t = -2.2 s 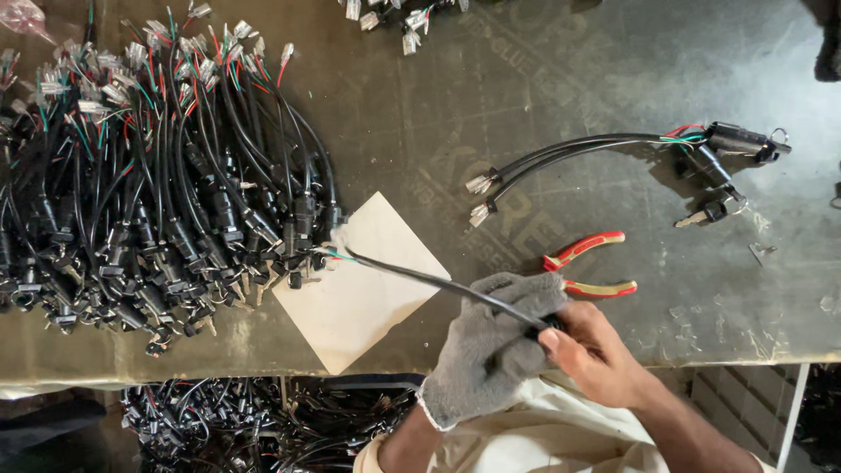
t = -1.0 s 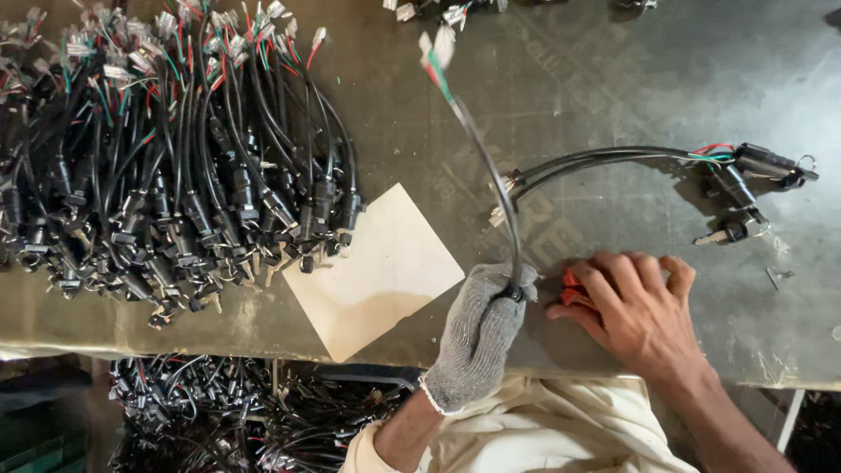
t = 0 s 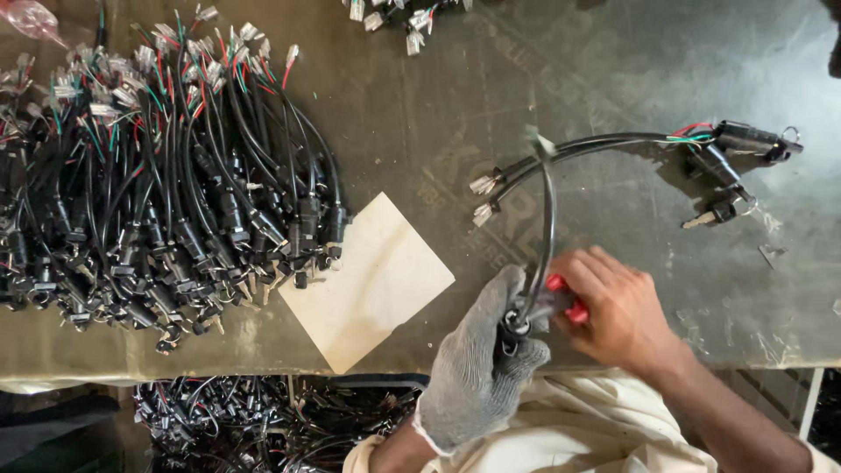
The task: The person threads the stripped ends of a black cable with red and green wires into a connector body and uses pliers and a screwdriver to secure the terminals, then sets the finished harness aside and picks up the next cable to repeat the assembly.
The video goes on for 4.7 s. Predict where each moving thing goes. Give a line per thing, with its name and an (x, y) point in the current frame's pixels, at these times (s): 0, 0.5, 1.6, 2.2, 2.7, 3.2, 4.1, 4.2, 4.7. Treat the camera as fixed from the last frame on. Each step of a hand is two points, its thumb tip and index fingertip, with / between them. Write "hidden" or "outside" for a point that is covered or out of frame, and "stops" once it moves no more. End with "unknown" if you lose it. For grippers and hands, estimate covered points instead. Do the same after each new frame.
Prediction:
red and yellow pliers: (562, 301) (565, 316) hidden (556, 323) (574, 336) (580, 271) stops
black ignition switch harness: (548, 250) (550, 230) (600, 314) (594, 253) (615, 310) (290, 188) (308, 191) stops
black ignition switch harness: (628, 141) (628, 141) (628, 141) (628, 141) (628, 141) (628, 141) (511, 226) (518, 210) (479, 245)
black ignition switch harness: (657, 135) (657, 135) (657, 135) (657, 135) (657, 135) (657, 135) (618, 164) (623, 150) (643, 184)
left hand: (541, 346)/(509, 269) (531, 341)/(500, 286) (537, 379)/(551, 305) (524, 346)/(516, 277) (542, 388)/(553, 316) (361, 265)/(289, 234) (593, 277)/(579, 240) (583, 266)/(568, 228) (553, 259)/(543, 231)
right hand: (556, 315)/(558, 276) (560, 326)/(568, 297) (511, 322)/(541, 304) (545, 326)/(553, 302) (526, 304)/(547, 306) (626, 186)/(657, 146) (631, 211)/(614, 212) (632, 214)/(613, 217) (675, 188)/(642, 215)

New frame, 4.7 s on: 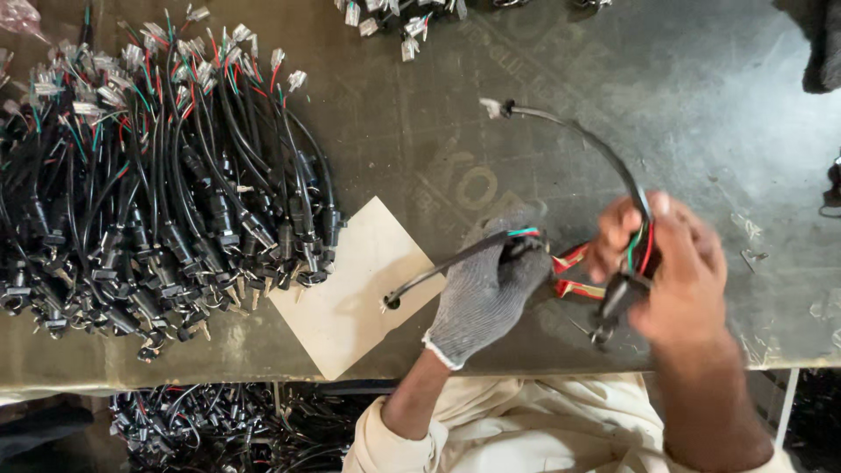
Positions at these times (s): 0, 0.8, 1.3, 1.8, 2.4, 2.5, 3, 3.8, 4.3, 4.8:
black ignition switch harness: (473, 250) (640, 239) (474, 300) (654, 413) (455, 264) (418, 281) (417, 330) (422, 299) (428, 286) (447, 260)
black ignition switch harness: (635, 191) (672, 129) stops
left hand: (547, 263)/(538, 235) (567, 387)/(574, 350) (452, 318)/(487, 316) (614, 424)/(610, 416) (494, 307)/(491, 277) (504, 305)/(487, 282) (521, 330)/(502, 308) (527, 325)/(518, 297) (515, 317)/(496, 280) (528, 329)/(516, 281)
right hand: (665, 195)/(634, 220) (668, 281)/(640, 321) (528, 346)/(525, 316) (830, 391)/(799, 404) (508, 330)/(508, 283) (520, 322)/(528, 284) (543, 320)/(533, 286) (533, 329)/(535, 291) (529, 323)/(529, 290) (540, 318)/(528, 318)

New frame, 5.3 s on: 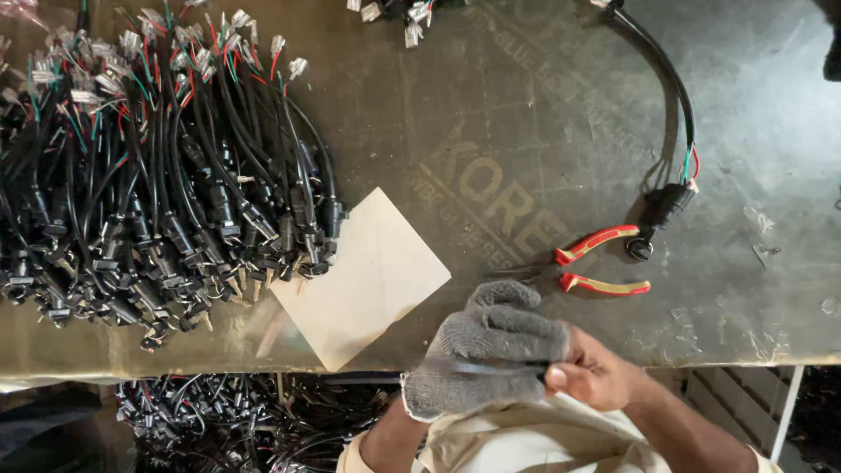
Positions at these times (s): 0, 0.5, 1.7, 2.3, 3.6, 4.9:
red and yellow pliers: (581, 265) (581, 265) (561, 308) (559, 317) (546, 310) hidden
black ignition switch harness: (473, 368) (491, 194) (582, 257) (566, 218) (588, 263) (242, 120)
black ignition switch harness: (687, 118) (687, 118) (687, 118) (687, 118) (687, 118) (564, 206)
left hand: (541, 383)/(549, 346) (524, 306)/(528, 265) (514, 347)/(517, 283) (531, 339)/(497, 282) (512, 345)/(510, 274) (518, 292)/(532, 275)
right hand: (542, 362)/(517, 344) (547, 313)/(561, 270) (557, 310)/(557, 282) (552, 326)/(564, 296) (536, 323)/(536, 291) (595, 211)/(539, 221)

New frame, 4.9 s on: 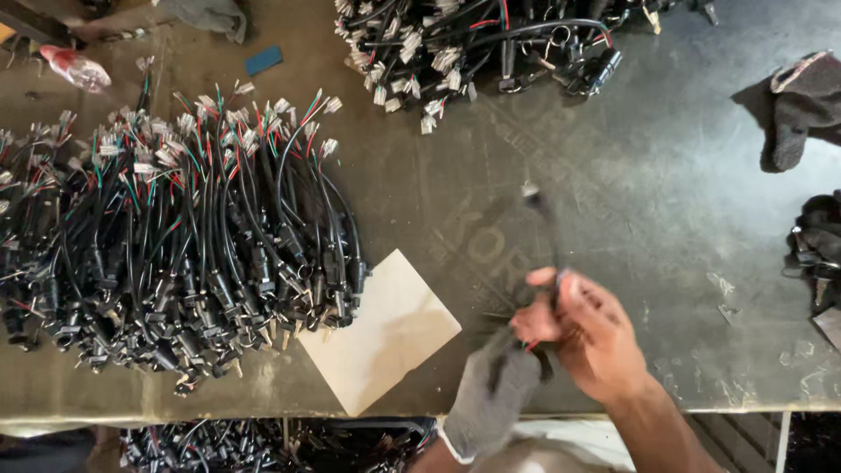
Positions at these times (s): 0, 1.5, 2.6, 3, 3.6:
black ignition switch harness: (557, 282) (641, 335) (455, 263) (477, 227) (491, 246)
left hand: (522, 348)/(533, 332) (595, 358)/(583, 344) (547, 288)/(530, 263) (545, 280)/(534, 248) (558, 314)/(565, 275)
right hand: (582, 284)/(537, 288) outside/(807, 312) (571, 286)/(553, 254) (560, 292)/(550, 265) (561, 319)/(557, 330)

